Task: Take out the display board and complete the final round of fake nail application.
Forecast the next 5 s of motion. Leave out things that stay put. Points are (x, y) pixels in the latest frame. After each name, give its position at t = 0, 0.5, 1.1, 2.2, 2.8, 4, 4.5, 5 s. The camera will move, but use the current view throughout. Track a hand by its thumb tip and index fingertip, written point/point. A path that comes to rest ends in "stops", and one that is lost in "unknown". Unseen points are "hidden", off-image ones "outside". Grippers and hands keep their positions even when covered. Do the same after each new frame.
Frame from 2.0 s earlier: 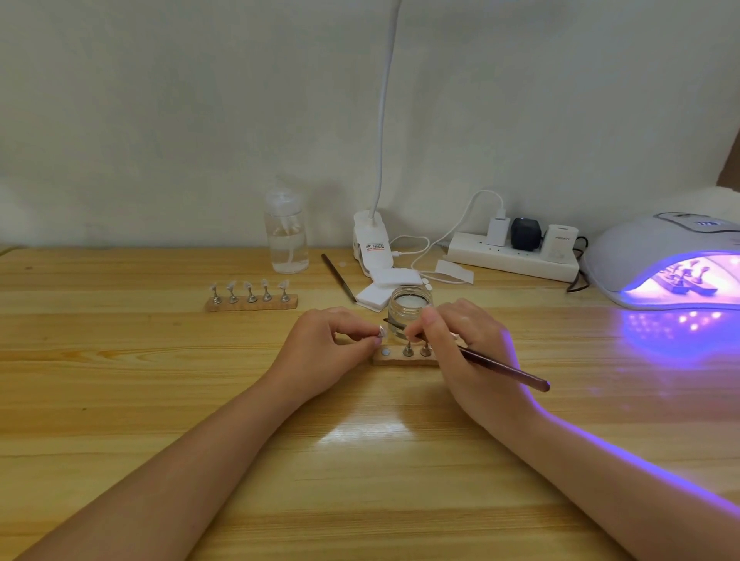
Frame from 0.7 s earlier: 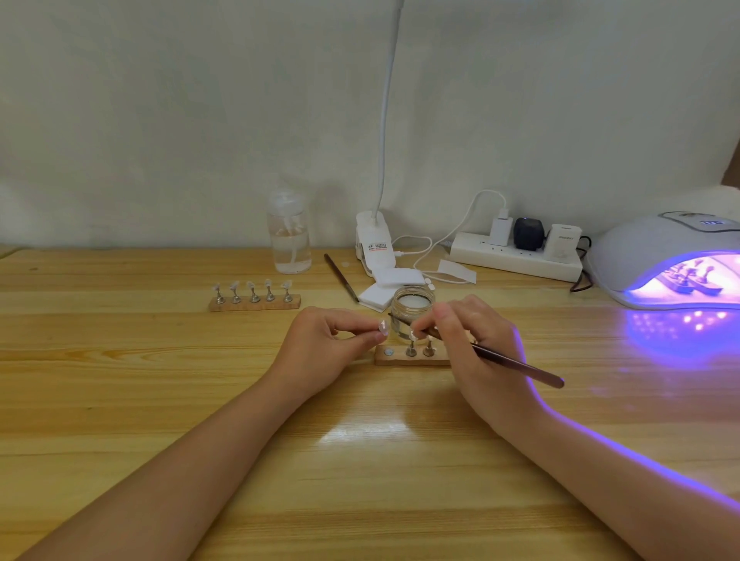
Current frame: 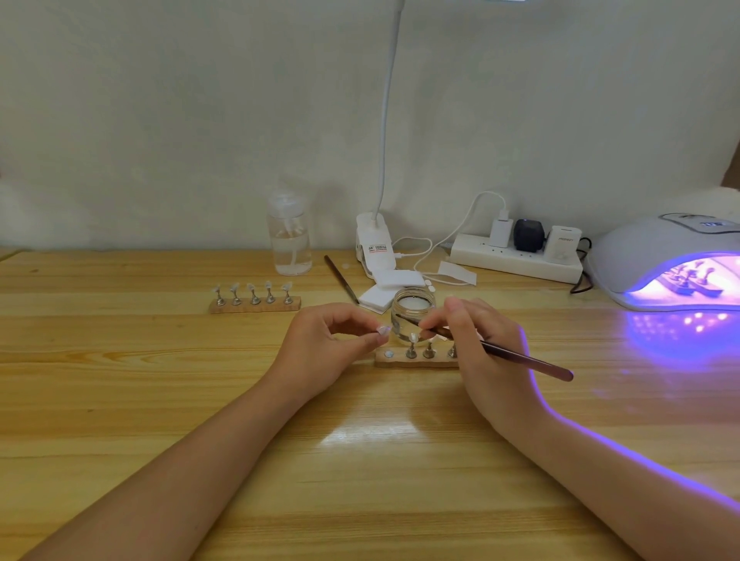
brown-handled nail brush: (486, 346) (483, 360) (482, 352) (472, 359) (481, 362) (484, 357) stops
right hand: (445, 299)/(419, 327) (440, 311)/(410, 352) (433, 304)/(413, 338) (422, 312)/(402, 348) (434, 315)/(408, 354) (437, 310)/(411, 349) (432, 301)/(409, 344) (429, 306)/(411, 350)

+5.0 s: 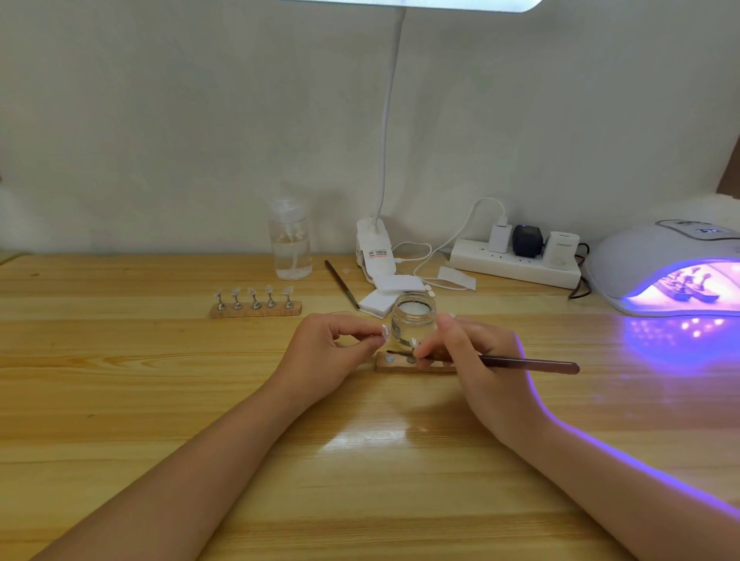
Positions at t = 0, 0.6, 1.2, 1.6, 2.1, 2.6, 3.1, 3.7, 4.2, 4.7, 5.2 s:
brown-handled nail brush: (483, 361) (478, 358) (472, 357) (495, 343) (468, 345) (457, 353) (452, 360) (458, 359) (518, 285) (433, 269) (483, 252)
clear fake nail on metal holder: (384, 334) (387, 336) (388, 338) (382, 331) (393, 344) (387, 348) stops
clear fake nail on metal holder: (412, 353) (412, 353) (412, 353) (412, 353) (412, 353) (412, 353) (413, 351) (411, 340) (394, 326) stops
left hand: (384, 336)/(395, 325) (383, 340)/(392, 327) (384, 340)/(395, 325) (389, 336)/(393, 329) (397, 353)/(399, 349) (401, 359)/(400, 349) (400, 356)/(402, 348) (415, 349)/(419, 333) (391, 335)/(403, 326) stops
right hand: (430, 311)/(411, 355) (431, 312)/(412, 344) (426, 310)/(409, 344) (443, 299)/(433, 305) (413, 330)/(421, 321) (410, 349)/(417, 330) (410, 356)/(412, 338) (406, 344)/(411, 323) (481, 247)/(442, 266) (388, 270)/(417, 287) (447, 235)/(464, 264)

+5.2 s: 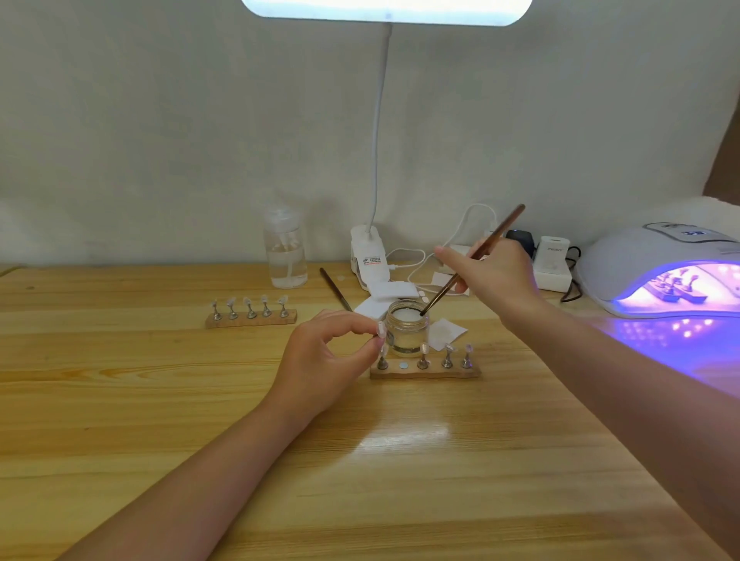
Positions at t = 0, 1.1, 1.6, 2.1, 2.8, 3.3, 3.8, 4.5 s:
brown-handled nail brush: (473, 259) (479, 337) (488, 330) (471, 332) (476, 337) (473, 341) (480, 338) (472, 340)
right hand: (438, 243)/(455, 271) (436, 288)/(411, 323) (451, 281)/(420, 321) (434, 291)/(408, 322) (440, 294)/(412, 321) (434, 293)/(407, 330) (439, 284)/(410, 335) (441, 298)/(405, 331)

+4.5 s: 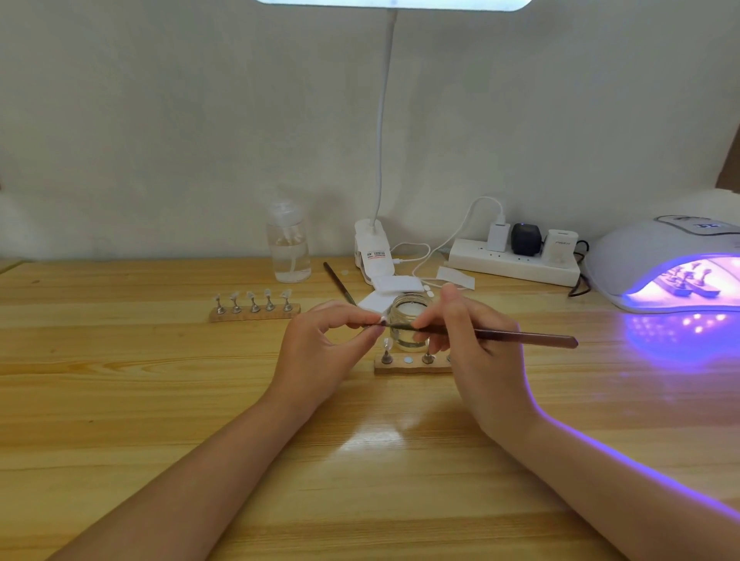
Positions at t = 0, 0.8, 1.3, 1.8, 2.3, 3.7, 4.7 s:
brown-handled nail brush: (480, 333) (506, 322) (451, 334) (460, 334) (457, 339) (507, 285) (487, 256)
clear fake nail on metal holder: (383, 322) (381, 317) (395, 329) (412, 337) (410, 350) stops
clear fake nail on metal holder: (428, 355) (428, 355) hidden hidden hidden (389, 328) (390, 322)
left hand: (383, 328)/(388, 316) (385, 327)/(387, 318) (401, 341)/(404, 319) (409, 364)/(403, 318) (402, 371)/(397, 331) (398, 337)/(403, 318) (397, 335)/(398, 325)
right hand: (448, 290)/(410, 324) (496, 269)/(433, 287) (390, 339)/(402, 311) (406, 346)/(417, 320) (404, 356)/(416, 325) (484, 246)/(436, 257) (456, 229)/(471, 263)

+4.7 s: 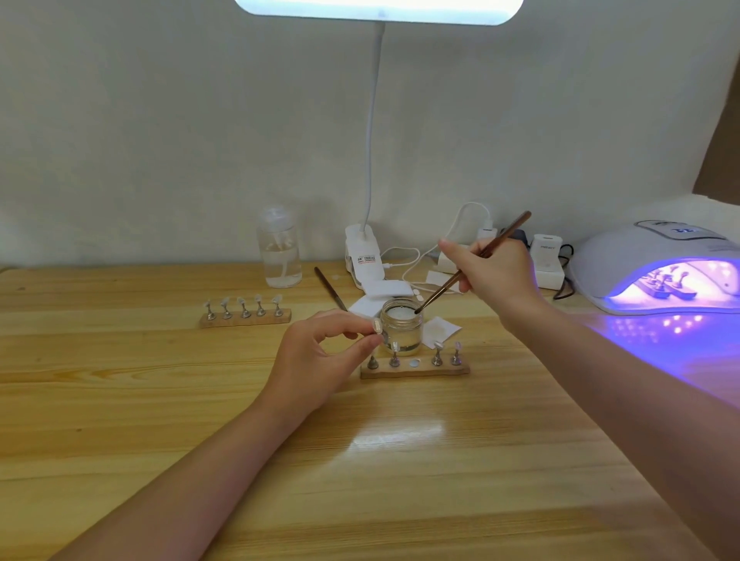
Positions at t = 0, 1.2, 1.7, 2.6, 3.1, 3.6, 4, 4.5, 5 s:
brown-handled nail brush: (473, 261) (480, 329) (477, 344) (482, 340) (487, 336) (465, 348) (470, 338) (469, 337) (465, 342)
right hand: (442, 235)/(457, 269) (429, 284)/(416, 307) (429, 295)/(412, 331) (445, 293)/(417, 335) (457, 289)/(421, 332) (430, 300)/(403, 332) (436, 286)/(406, 325) (439, 292)/(404, 323) (434, 296)/(400, 327)

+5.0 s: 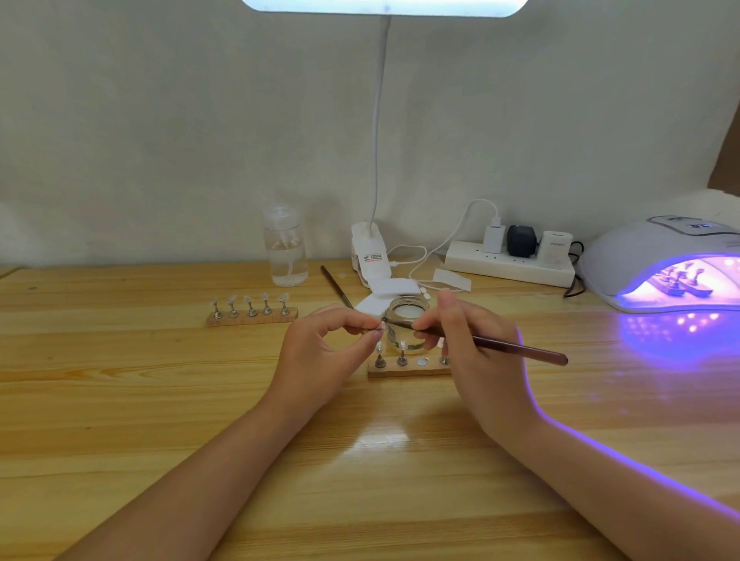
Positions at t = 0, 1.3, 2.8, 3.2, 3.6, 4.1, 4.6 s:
brown-handled nail brush: (475, 340) (461, 329) (488, 336) (487, 335) (460, 337) (490, 277) (433, 278)
clear fake nail on metal holder: (382, 327) (390, 329) (419, 353) stops
clear fake nail on metal holder: (445, 355) (445, 355) (445, 355) (444, 350) (410, 343) (386, 331) (384, 327)
left hand: (383, 333)/(386, 323) (393, 337)/(399, 310) (395, 370)/(388, 331) (396, 366)/(387, 328) (423, 367)/(417, 349) (397, 336)/(404, 325) (394, 336)/(391, 329)
right hand: (443, 293)/(408, 325) (392, 333)/(402, 306) (440, 351)/(436, 331) (437, 353)/(438, 333) (401, 358)/(408, 331) (459, 243)/(420, 259) (395, 269)/(418, 294)

